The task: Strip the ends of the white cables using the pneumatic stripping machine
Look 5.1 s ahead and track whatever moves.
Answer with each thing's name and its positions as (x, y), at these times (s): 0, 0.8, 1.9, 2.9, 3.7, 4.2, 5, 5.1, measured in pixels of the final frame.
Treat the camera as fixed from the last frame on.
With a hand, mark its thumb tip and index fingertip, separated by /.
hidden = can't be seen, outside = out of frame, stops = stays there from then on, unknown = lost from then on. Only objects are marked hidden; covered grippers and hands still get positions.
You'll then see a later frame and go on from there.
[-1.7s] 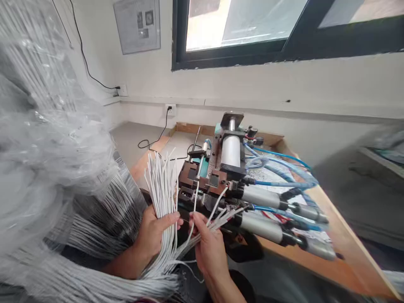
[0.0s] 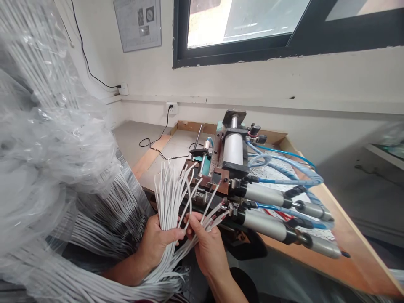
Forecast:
left hand: (185, 232)/(183, 225) (179, 220)/(175, 215) (181, 221)/(176, 215) (179, 223)/(175, 216) (178, 220)/(175, 214) (180, 222)/(178, 219) (181, 224)/(180, 224) (183, 229)/(183, 228)
right hand: (191, 216)/(189, 217) (194, 209)/(193, 214) (195, 208)/(191, 209) (192, 209)/(188, 210) (195, 208)/(193, 211) (195, 216)/(192, 218) (193, 210)/(189, 208) (193, 212)/(190, 211)

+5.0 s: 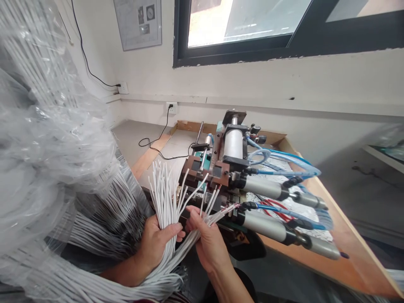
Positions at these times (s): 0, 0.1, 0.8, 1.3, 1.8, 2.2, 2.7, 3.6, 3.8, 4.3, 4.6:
large bundle of white cables: (168, 222) (170, 224) (165, 222) (165, 221) (161, 218) (165, 222) (165, 228) stops
small bunch of stripped white cables: (203, 226) (202, 226) (205, 228) (206, 226) (207, 259) (208, 271) (207, 278) (230, 282) (225, 277) hidden hidden
left hand: (180, 224)/(179, 224) (183, 230)/(183, 229) (178, 224)/(176, 223) (178, 223)/(176, 222) (177, 217)/(178, 213) (183, 225)/(181, 223) (184, 233)/(179, 233) (179, 229)/(175, 225) (179, 228)/(173, 223) (177, 219)/(175, 215) (180, 226)/(176, 224)
right hand: (193, 210)/(189, 208) (193, 212)/(190, 211) (194, 216)/(192, 215) (194, 212)/(192, 216) (192, 251)/(189, 249) (192, 268)/(187, 263) (192, 279)/(187, 275) (245, 274)/(250, 258) (255, 275)/(261, 267) (159, 275)/(149, 281) (182, 234)/(175, 228)

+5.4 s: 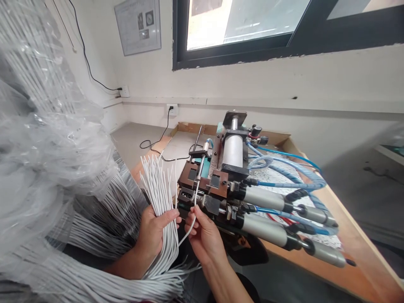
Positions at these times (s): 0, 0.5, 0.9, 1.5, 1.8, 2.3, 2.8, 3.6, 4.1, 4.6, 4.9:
small bunch of stripped white cables: (192, 222) (192, 222) (196, 225) (198, 230) (198, 228) (201, 227) (202, 230) (203, 230) (201, 224) (204, 224) (205, 222)
left hand: (178, 210)/(175, 209) (180, 212)/(175, 210) (184, 227)/(182, 218) (179, 221)/(176, 218) (182, 224)/(180, 222) (179, 218)/(177, 216) (181, 222)/(179, 220) (180, 220)/(177, 218) (181, 221)/(178, 217) (179, 215)/(177, 213) (180, 212)/(176, 208)
right hand: (195, 206)/(191, 210) (194, 204)/(191, 207) (189, 209)/(185, 211) (194, 210)/(189, 214) (183, 217)/(181, 219) (194, 208)/(190, 211) (189, 214)/(186, 213) (190, 215)/(187, 216) (190, 208)/(187, 213) (193, 208)/(190, 209) (193, 205)/(191, 206)

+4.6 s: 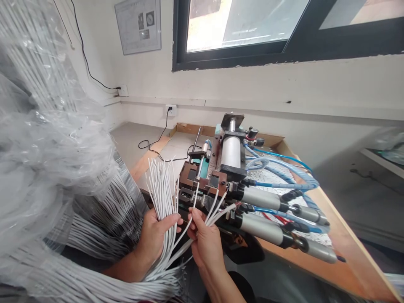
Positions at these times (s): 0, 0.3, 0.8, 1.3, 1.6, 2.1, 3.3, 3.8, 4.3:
large bundle of white cables: (167, 217) (167, 217) (168, 218) (167, 218) (167, 219) (168, 227) (160, 228) (153, 241) (152, 249)
small bunch of stripped white cables: (205, 224) (205, 222) (201, 226) (202, 222) (200, 221) (200, 229) (195, 262) (191, 288) (199, 301)
left hand: (180, 215)/(177, 213) (181, 212)/(176, 208) (182, 218)/(178, 213) (182, 216)/(177, 212) (181, 221)/(178, 217) (183, 232)/(181, 229) (176, 231)/(173, 220) (169, 249)/(166, 233) (170, 258)/(170, 241)
right hand: (194, 208)/(191, 209) (193, 205)/(191, 206) (189, 210)/(187, 211) (193, 202)/(190, 206) (190, 205)/(190, 207) (191, 214)/(188, 213) (181, 259)/(176, 265) (167, 286)/(171, 291) (173, 291)/(173, 286)

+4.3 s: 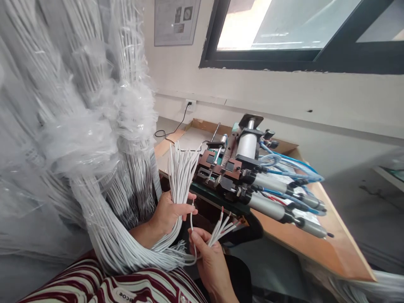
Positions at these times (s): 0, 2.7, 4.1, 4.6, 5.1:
large bundle of white cables: (179, 200) (211, 199) hidden (179, 174) (185, 174)
small bunch of stripped white cables: (212, 241) hidden hidden (210, 197) (211, 184)
left hand: (195, 207)/(194, 197) (230, 209)/(229, 205) unknown

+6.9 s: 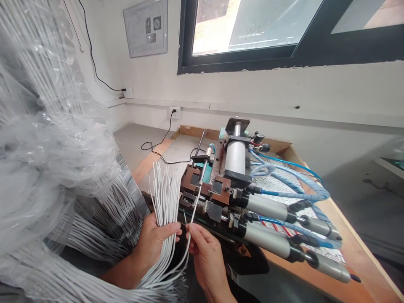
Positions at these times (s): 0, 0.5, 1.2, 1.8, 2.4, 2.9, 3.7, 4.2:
small bunch of stripped white cables: (191, 229) (196, 235) (196, 233) (202, 231) (206, 235) (200, 229) (202, 230) (208, 238)
right hand: (190, 226)/(186, 231) (186, 222)/(181, 221) (185, 220)/(180, 221) (194, 212)/(193, 216) (192, 220)/(190, 225) (185, 217)/(181, 220) (193, 212)/(189, 218) (191, 224)/(187, 225)

